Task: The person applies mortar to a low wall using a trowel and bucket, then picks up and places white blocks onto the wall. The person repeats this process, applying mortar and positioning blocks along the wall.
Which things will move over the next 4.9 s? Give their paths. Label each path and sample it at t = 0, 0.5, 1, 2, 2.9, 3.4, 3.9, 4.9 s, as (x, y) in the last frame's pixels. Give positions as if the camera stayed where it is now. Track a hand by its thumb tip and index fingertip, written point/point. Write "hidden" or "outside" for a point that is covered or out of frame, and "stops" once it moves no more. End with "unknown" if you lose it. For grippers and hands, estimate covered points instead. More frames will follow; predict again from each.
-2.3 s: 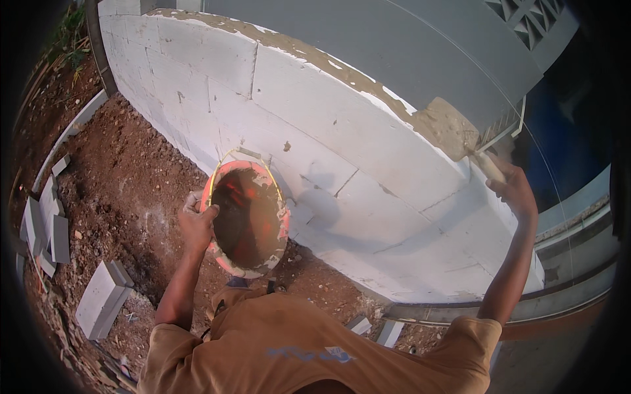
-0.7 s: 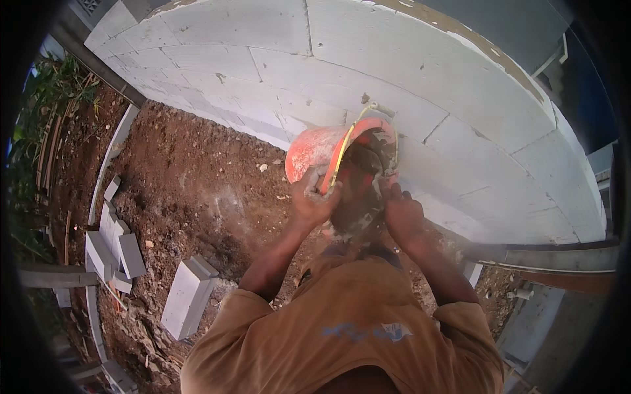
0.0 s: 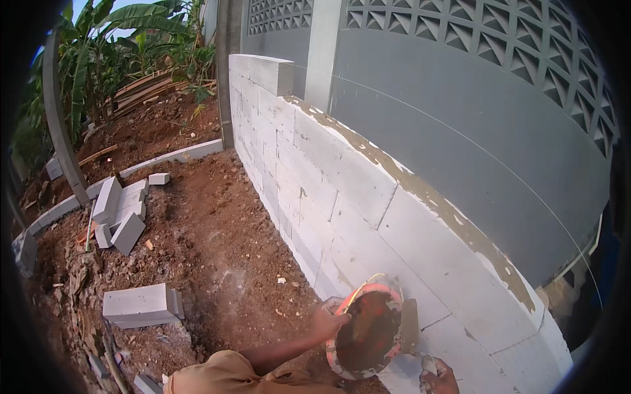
orange bucket with yellow handle: (366, 330) (363, 337) (366, 358) (347, 354) (357, 358) (392, 383) (383, 390) (392, 387)
mortar trowel: (411, 335) (549, 254) (552, 295) (372, 331) (350, 380) (476, 359) (560, 306) (497, 339)
left hand: (342, 316)/(340, 307) (336, 329)/(335, 320) (341, 350)/(338, 343) (333, 345)/(333, 333) (352, 370)/(354, 358) (365, 372)/(364, 361) (356, 381)/(356, 372) (365, 381)/(363, 372)
right hand: (423, 370)/(424, 357) (561, 298)/(564, 279) (562, 334)/(572, 309) (394, 371)/(394, 353) outside outside/(488, 381) (566, 337)/(573, 318) (490, 386)/(499, 368)

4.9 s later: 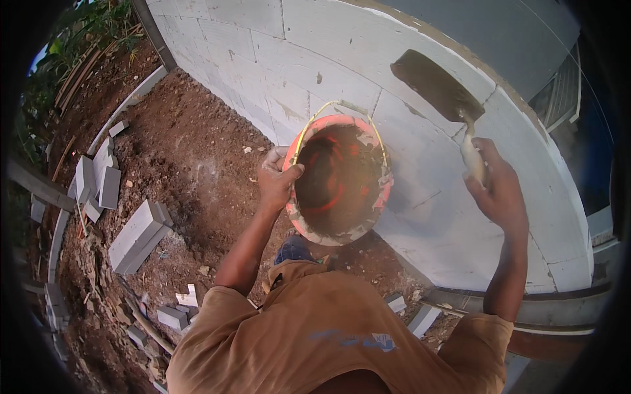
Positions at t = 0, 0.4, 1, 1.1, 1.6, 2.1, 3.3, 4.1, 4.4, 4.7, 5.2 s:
orange bucket with yellow handle: (337, 179) (346, 168) (354, 183) (358, 179) (369, 180) (362, 168) (368, 188) (348, 193) (343, 196) (346, 193) (366, 190)
mortar trowel: (446, 95) (341, 178) (343, 162) (353, 177) (368, 176) (340, 204) (500, 137) (576, 153) (583, 172) (565, 131) (538, 126)
left hand: (299, 167)/(294, 155) (324, 172)/(322, 152) (331, 177)/(329, 161) (332, 176)/(330, 160) (348, 194)/(345, 179) (340, 181)/(332, 164) (330, 178)/(324, 167) (315, 181)/(311, 172) (311, 183)/(307, 176) (315, 181)/(310, 173) (342, 171)/(339, 160)
right hand: (469, 178)/(471, 147) (340, 207)/(342, 194) (368, 204)/(366, 183) (371, 208)/(369, 188) (373, 209)/(373, 190) (366, 219)/(367, 202) (526, 188)/(518, 181) (587, 203)/(591, 185) (591, 215)/(597, 198) (580, 178)/(586, 160) (541, 194)/(550, 171)

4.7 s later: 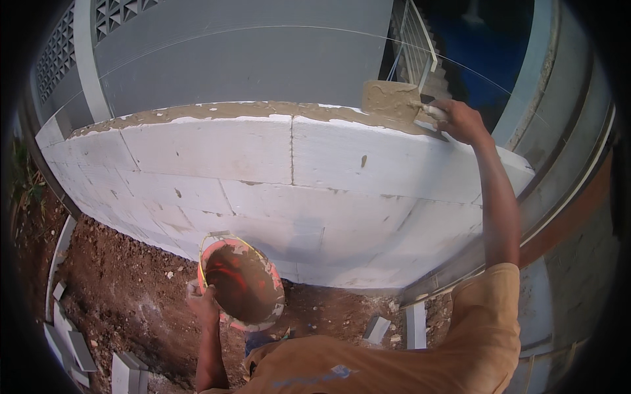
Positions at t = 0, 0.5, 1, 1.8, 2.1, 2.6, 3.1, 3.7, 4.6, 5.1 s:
orange bucket with yellow handle: (242, 283) (251, 273) (264, 270) (257, 266) (260, 264) (267, 273) (271, 270) (223, 286) (219, 280) (240, 281)
mortar trowel: (397, 100) (352, 127) (279, 286) (249, 292) (276, 274) (289, 277) (287, 276) (445, 120) (415, 105) (445, 124)
left hand: (212, 286)/(205, 282) (222, 270)/(215, 263) (245, 268)/(239, 257) (228, 271)/(221, 258) (261, 294)/(252, 278) (250, 295)/(241, 283) (245, 280)/(237, 271) (197, 290)/(192, 285) (191, 285)/(186, 282) (212, 280)/(209, 275)
right hand: (439, 124)/(437, 104) (393, 179)/(388, 154) (304, 297)/(301, 285) (272, 301)/(270, 292) (288, 300)/(287, 285) (314, 316)/(312, 298) (328, 312)/(317, 295) (481, 153)/(478, 132) (458, 130)/(454, 110) (474, 169)/(476, 149)

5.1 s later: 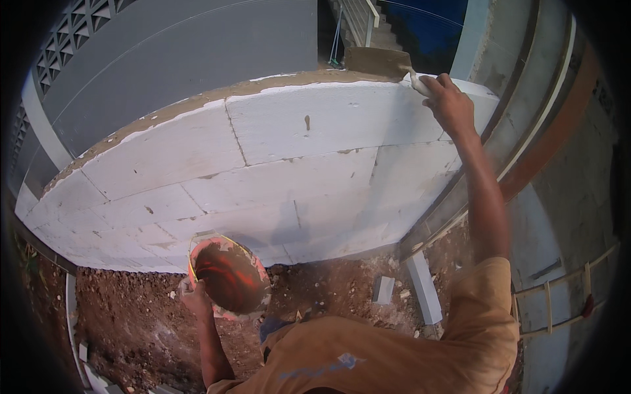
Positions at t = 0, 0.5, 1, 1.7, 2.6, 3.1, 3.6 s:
orange bucket with yellow handle: (230, 276) (247, 281) (245, 283) (255, 274) (359, 282) (408, 349) (408, 349)
mortar trowel: (385, 65) (348, 137) (271, 122) (332, 106) (374, 368) (303, 367) (286, 362)
left hand: (202, 282)/(197, 278) (221, 280)/(217, 275) (227, 274)/(223, 272) (251, 264)/(247, 261) (393, 263)/(394, 259) (375, 289)/(378, 284) (393, 313)/(394, 313)
right hand: (428, 102)/(425, 82) (364, 200)/(360, 180) (253, 184)/(276, 160) (325, 167)/(341, 153) (359, 376)/(356, 381) (293, 364)/(285, 364) (280, 352)/(272, 348)

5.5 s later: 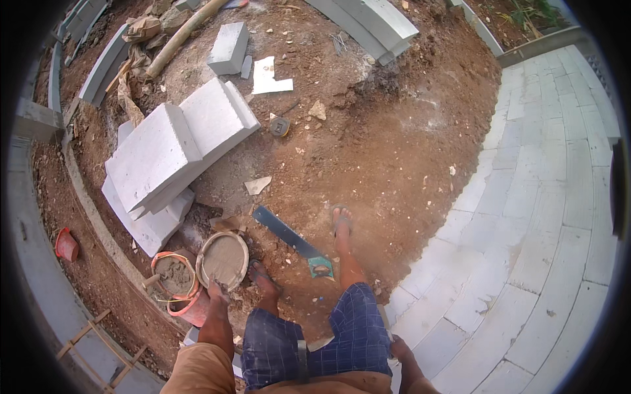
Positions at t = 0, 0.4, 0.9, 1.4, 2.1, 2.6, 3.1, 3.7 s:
mortar trowel: (385, 323) (393, 319) (435, 298) (435, 300) (470, 230) (489, 171) (486, 107) (434, 10)
beige mortar-coated bucket: (223, 261) (256, 257) (366, 184) (422, 140) stops
left hand: (211, 273)/(214, 281) (241, 259)/(242, 271) (360, 186)/(360, 198) (433, 142)/(419, 150) (392, 73)/(382, 74) (404, 163)/(393, 163) (418, 71)/(394, 75) outside/(370, 14)
right hand: (386, 343)/(389, 339) (393, 338)/(393, 338) (436, 318)/(432, 319) (443, 313)/(435, 319) (472, 250)/(469, 253) (495, 187)/(492, 189) (490, 115)/(487, 117) (433, 15)/(427, 20)

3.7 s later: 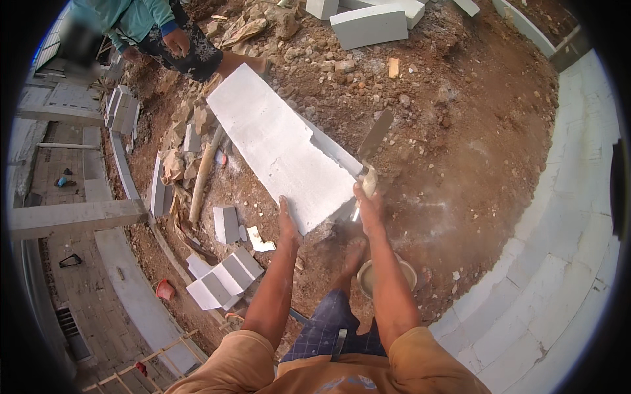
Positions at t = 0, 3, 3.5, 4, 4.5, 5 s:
mortar trowel: (374, 148) (401, 294) (511, 204) outside outside outside
white concrete block: (282, 148) (179, 94) (248, 67) (243, 84) (246, 80) (251, 74)
left hand: (282, 198)/(294, 196) (74, 91)/(67, 78) (166, 106)/(104, 64) (183, 125)/(120, 63) (174, 103)/(119, 55) (176, 110)/(127, 51)
right hand: (356, 184)/(360, 177) (403, 313)/(410, 308) (520, 284)/(530, 248) unknown

